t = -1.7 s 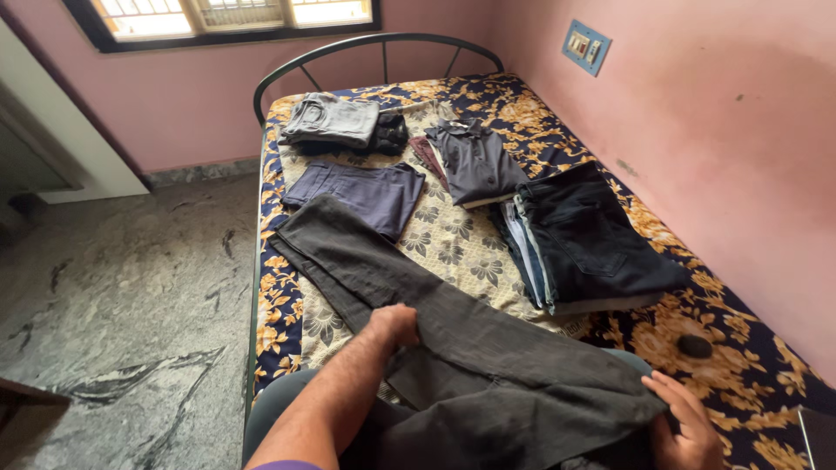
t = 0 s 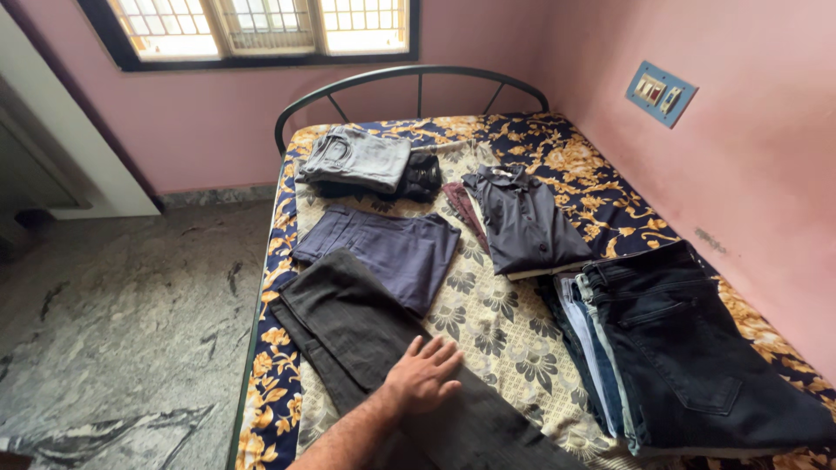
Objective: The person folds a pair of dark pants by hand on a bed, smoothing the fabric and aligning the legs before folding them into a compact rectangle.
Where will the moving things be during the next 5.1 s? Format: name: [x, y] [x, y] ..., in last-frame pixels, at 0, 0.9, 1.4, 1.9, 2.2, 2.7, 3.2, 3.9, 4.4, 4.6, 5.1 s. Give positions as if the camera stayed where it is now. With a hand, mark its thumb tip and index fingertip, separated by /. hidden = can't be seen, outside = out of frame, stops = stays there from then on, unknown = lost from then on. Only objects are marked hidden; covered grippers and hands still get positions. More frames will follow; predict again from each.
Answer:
dark gray pants: [425, 411] [413, 393] [454, 404] outside outside outside outside outside outside outside outside
left hand: [456, 383]/[457, 350] [486, 397]/[457, 386] outside outside outside outside outside outside [216, 262]/[206, 265] [278, 230]/[262, 234] [363, 350]/[342, 331]

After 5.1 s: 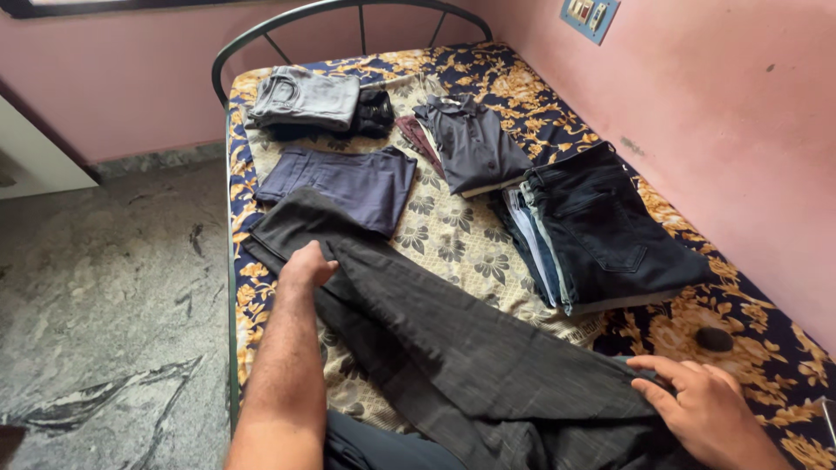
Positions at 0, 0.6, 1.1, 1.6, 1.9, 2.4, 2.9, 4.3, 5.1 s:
dark gray pants: [451, 350] [460, 346] [452, 340] [450, 339] [454, 350] [452, 349] [466, 359] [460, 358] [458, 358]
left hand: [336, 266]/[315, 255] [345, 266]/[344, 257] [340, 245]/[330, 241] [337, 272]/[317, 246] [361, 286]/[346, 267] [497, 409]/[482, 377] [510, 403]/[510, 396] [508, 397]/[504, 352] [402, 305]/[384, 303]
right hand: [633, 385]/[633, 359] [647, 402]/[654, 380] [648, 395]/[659, 373] [658, 396]/[665, 365] [661, 406]/[666, 373] [677, 420]/[675, 407] [699, 416]/[690, 395] [691, 405]/[691, 379] outside/[451, 417]

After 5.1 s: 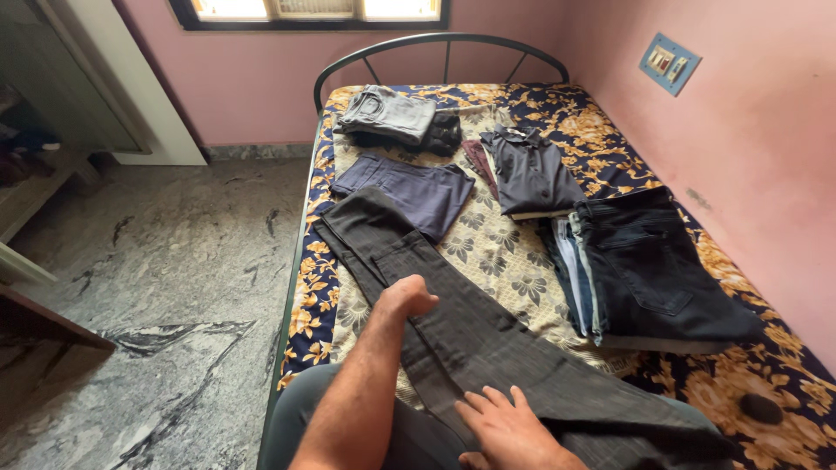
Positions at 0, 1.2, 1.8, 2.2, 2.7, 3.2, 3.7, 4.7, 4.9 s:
dark gray pants: [477, 352] [470, 336] [468, 335] [466, 335] [460, 332] [458, 331] [459, 331] [544, 385] [545, 386]
left hand: [434, 299]/[418, 295] [386, 272]/[388, 270] [385, 275]/[384, 270] [384, 274]/[378, 268] [349, 261]/[333, 264] [362, 256]/[335, 255] [369, 244]/[361, 239] [421, 341]/[430, 333] [443, 342]/[436, 313]
right hand: [465, 457]/[460, 396] [478, 413]/[477, 375] [476, 410]/[476, 375] [472, 410]/[473, 369] [464, 414]/[468, 372] [458, 412]/[464, 372] [456, 411]/[461, 371] [496, 322]/[487, 326] [493, 324]/[484, 328]

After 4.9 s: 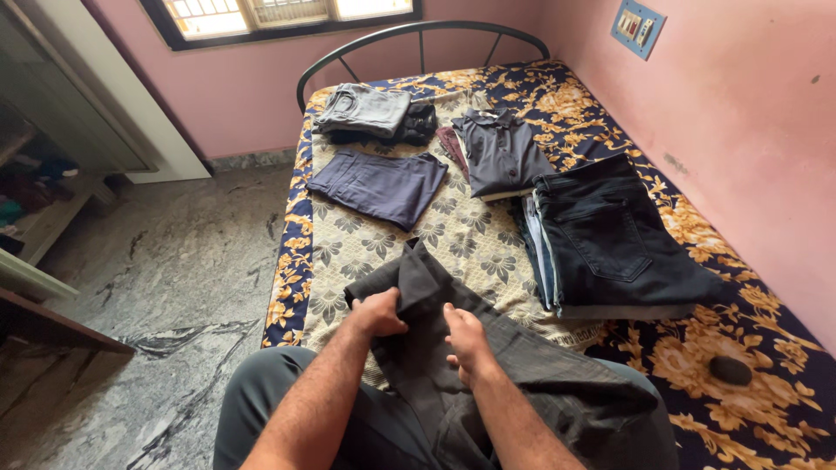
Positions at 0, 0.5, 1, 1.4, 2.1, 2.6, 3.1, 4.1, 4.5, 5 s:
dark gray pants: [503, 363] [502, 366] [495, 365] [486, 361] [461, 343] [483, 343] [483, 344] [480, 350] [481, 350] [488, 360]
left hand: [402, 327]/[397, 300] [396, 330]/[408, 328] [376, 312]/[383, 309] [363, 300]/[353, 294] [377, 280]/[390, 281] [373, 266]/[361, 274] [367, 272]/[354, 280] [361, 267]/[340, 254] [393, 287]/[369, 258] [394, 281]/[379, 258]
right hand: [448, 306]/[446, 312] [446, 309]/[469, 319] [444, 303]/[461, 317] [434, 297]/[448, 308] [422, 269]/[441, 275] [438, 301]/[454, 306] [441, 320]/[445, 324] [436, 326]/[463, 316] [444, 333]/[466, 304] [448, 321]/[472, 296]

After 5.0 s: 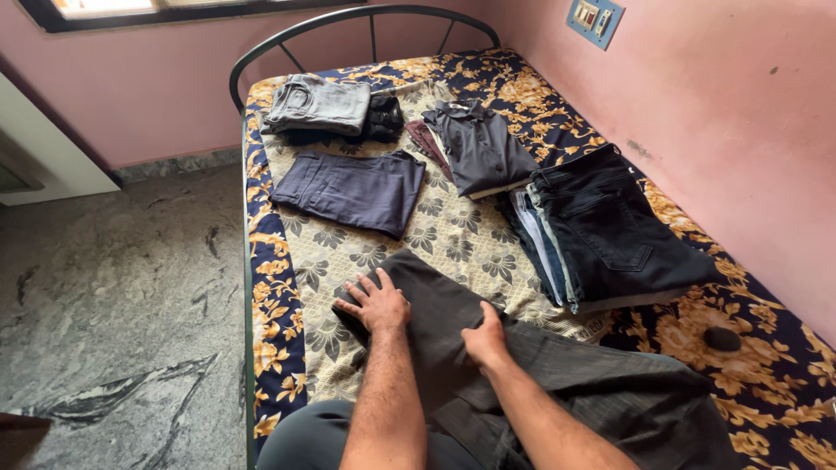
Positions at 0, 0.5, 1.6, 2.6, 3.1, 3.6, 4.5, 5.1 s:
dark gray pants: [516, 366] [522, 369] [522, 369] [534, 387] [529, 384] [469, 318] [427, 312] [424, 315]
left hand: [399, 293]/[377, 269] [407, 297]/[383, 268] outside/[531, 391] outside outside/[555, 454] [407, 318]/[408, 305] [351, 296]/[343, 291] [354, 313]/[340, 316]
right hand: [465, 329]/[485, 298] [486, 347]/[496, 319] [725, 420]/[648, 356] [697, 391]/[656, 365] [685, 394]/[645, 371] [549, 244]/[529, 227] [456, 279]/[464, 266] [459, 280]/[466, 266]

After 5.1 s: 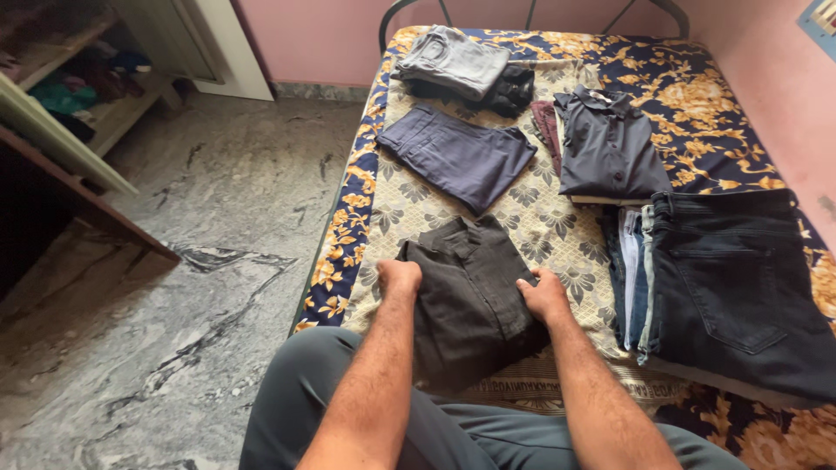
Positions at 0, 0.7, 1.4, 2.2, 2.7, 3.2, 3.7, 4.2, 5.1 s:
dark gray pants: [470, 300] [476, 303] [508, 381] [537, 447] [511, 409] [532, 418] [531, 407] [529, 404] [538, 378]
left hand: [405, 270]/[393, 268] [484, 287]/[477, 265] outside [540, 396]/[548, 387] outside [475, 342]/[447, 326] [462, 335]/[436, 335] [457, 337]/[425, 331] [442, 208]/[454, 216]
right hand: [519, 282]/[533, 272] [536, 270]/[542, 276] [624, 443]/[638, 413] outside outside outside outside/[665, 449] outside outside

